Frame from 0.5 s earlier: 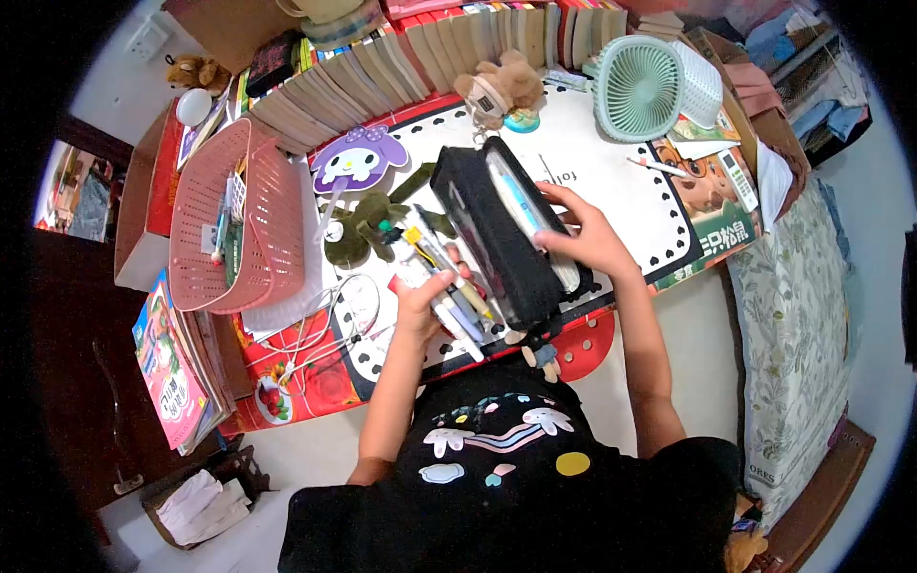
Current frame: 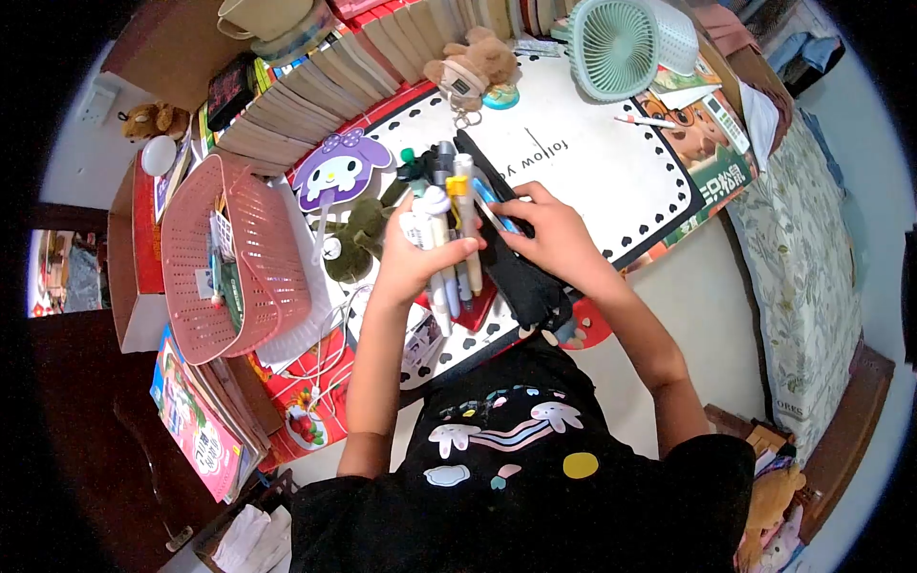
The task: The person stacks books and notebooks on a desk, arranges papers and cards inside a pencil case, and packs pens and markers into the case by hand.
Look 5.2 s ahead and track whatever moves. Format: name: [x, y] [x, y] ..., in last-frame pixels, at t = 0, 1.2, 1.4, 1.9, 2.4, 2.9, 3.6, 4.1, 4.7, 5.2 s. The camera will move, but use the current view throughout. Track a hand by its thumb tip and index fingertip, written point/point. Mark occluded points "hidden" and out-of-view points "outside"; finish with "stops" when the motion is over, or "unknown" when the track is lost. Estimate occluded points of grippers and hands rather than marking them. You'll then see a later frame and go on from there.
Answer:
black zippered pencil case: [509, 251] [491, 234] [496, 229] [499, 221] [500, 219] [502, 223] [507, 216] [460, 232] [399, 264] [399, 264]
bunch of white markers and highlighters: [444, 232] [422, 242] [447, 219] [488, 227] [491, 222] [494, 230] [505, 226] hidden hidden hidden
left hand: [477, 245]/[461, 204] [439, 252]/[444, 225] [474, 241]/[485, 231] [481, 257]/[512, 245] [448, 236]/[449, 186] [460, 210]/[462, 187] [485, 183]/[484, 169] [325, 320]/[311, 319] [260, 393]/[252, 387] [253, 387]/[248, 382]
right hand: [506, 236]/[497, 207] [507, 237]/[491, 214] [527, 227]/[498, 190] [545, 210]/[527, 179] [544, 210]/[527, 175] [540, 211]/[524, 180] [545, 214]/[530, 175] [487, 239]/[469, 200] [222, 239]/[217, 252] [211, 238]/[198, 249]

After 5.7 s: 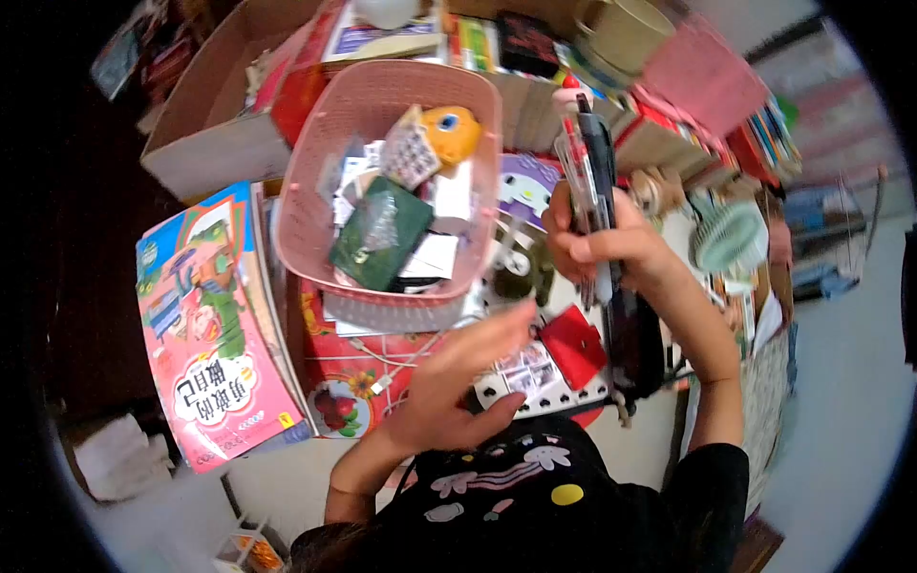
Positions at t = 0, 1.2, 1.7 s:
black zippered pencil case: [635, 338] [659, 309] [690, 329]
bunch of pens, one with a pink topper: [590, 186] [675, 333] [727, 313]
left hand: [518, 391]/[523, 320] [665, 346]/[680, 333] [733, 345]/[726, 307]
right hand: [575, 254]/[561, 223] [685, 342]/[687, 334] [660, 382]/[673, 353]

